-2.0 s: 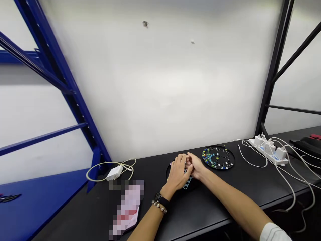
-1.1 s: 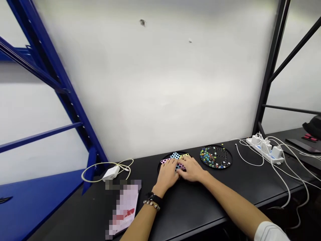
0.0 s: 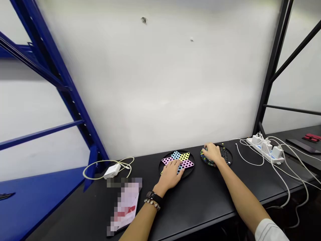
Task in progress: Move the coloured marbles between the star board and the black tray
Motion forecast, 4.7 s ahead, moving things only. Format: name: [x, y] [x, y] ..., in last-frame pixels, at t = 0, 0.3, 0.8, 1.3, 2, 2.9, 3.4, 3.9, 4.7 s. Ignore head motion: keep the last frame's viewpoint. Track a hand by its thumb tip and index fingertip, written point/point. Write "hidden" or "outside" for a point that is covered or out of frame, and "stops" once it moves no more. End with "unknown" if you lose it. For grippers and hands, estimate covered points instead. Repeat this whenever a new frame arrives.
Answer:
right hand: [203, 149]/[204, 150] [210, 154]/[209, 153] [212, 157]/[210, 155] [212, 156]/[210, 155] [212, 156]/[210, 155] [209, 158]/[210, 157] [220, 136]/[221, 139] [215, 141]/[215, 144] [211, 149]/[212, 146]

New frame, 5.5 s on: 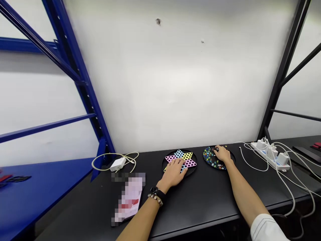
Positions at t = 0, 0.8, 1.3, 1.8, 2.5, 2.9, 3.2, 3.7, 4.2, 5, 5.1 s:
right hand: [215, 150]/[216, 148] [216, 141]/[216, 145] [209, 154]/[211, 154] [211, 145]/[213, 148] [209, 160]/[213, 160] [208, 157]/[212, 158] [220, 138]/[218, 144] [221, 164]/[226, 164] [216, 154]/[220, 157] [216, 164]/[220, 166] [217, 166]/[220, 167]

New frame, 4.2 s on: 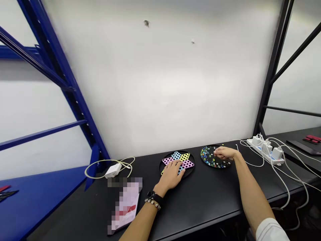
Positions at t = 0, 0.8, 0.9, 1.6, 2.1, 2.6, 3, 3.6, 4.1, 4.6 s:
right hand: [213, 153]/[217, 156] [213, 163]/[218, 164] [215, 165]/[217, 166] [202, 151]/[204, 153] [191, 158]/[190, 159] [190, 159]/[190, 156] [191, 156]/[188, 155] [187, 157]/[186, 157] [195, 153]/[192, 152] [198, 166]/[197, 166]

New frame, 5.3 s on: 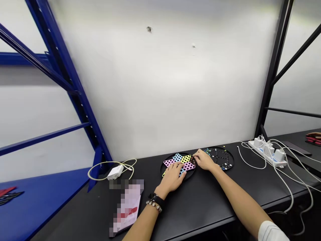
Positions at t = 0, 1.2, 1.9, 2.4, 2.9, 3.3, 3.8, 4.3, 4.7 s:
right hand: [196, 156]/[194, 157] [208, 156]/[207, 155] unknown

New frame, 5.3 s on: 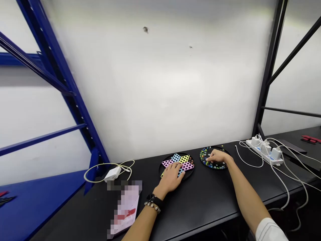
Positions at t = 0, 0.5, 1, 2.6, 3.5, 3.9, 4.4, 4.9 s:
right hand: [206, 160]/[213, 163] [211, 167]/[212, 166] [211, 162]/[216, 165] [218, 143]/[214, 142] [219, 142]/[216, 144] [211, 152]/[207, 148] [209, 152]/[207, 148] [210, 143]/[211, 146]

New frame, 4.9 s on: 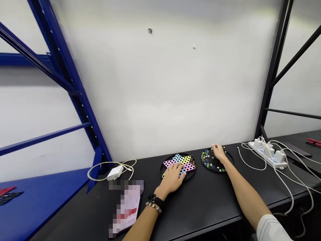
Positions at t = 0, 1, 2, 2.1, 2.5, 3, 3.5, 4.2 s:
left hand: [185, 172]/[185, 167] [181, 172]/[183, 167] [179, 175]/[182, 167] [179, 175]/[183, 167] [184, 172]/[185, 167] stops
right hand: [212, 144]/[213, 147] [179, 155]/[183, 165] [177, 166]/[176, 170] [177, 167]/[176, 170] [190, 155]/[192, 159] [206, 160]/[205, 160] [206, 153]/[205, 152] [206, 148]/[209, 151]

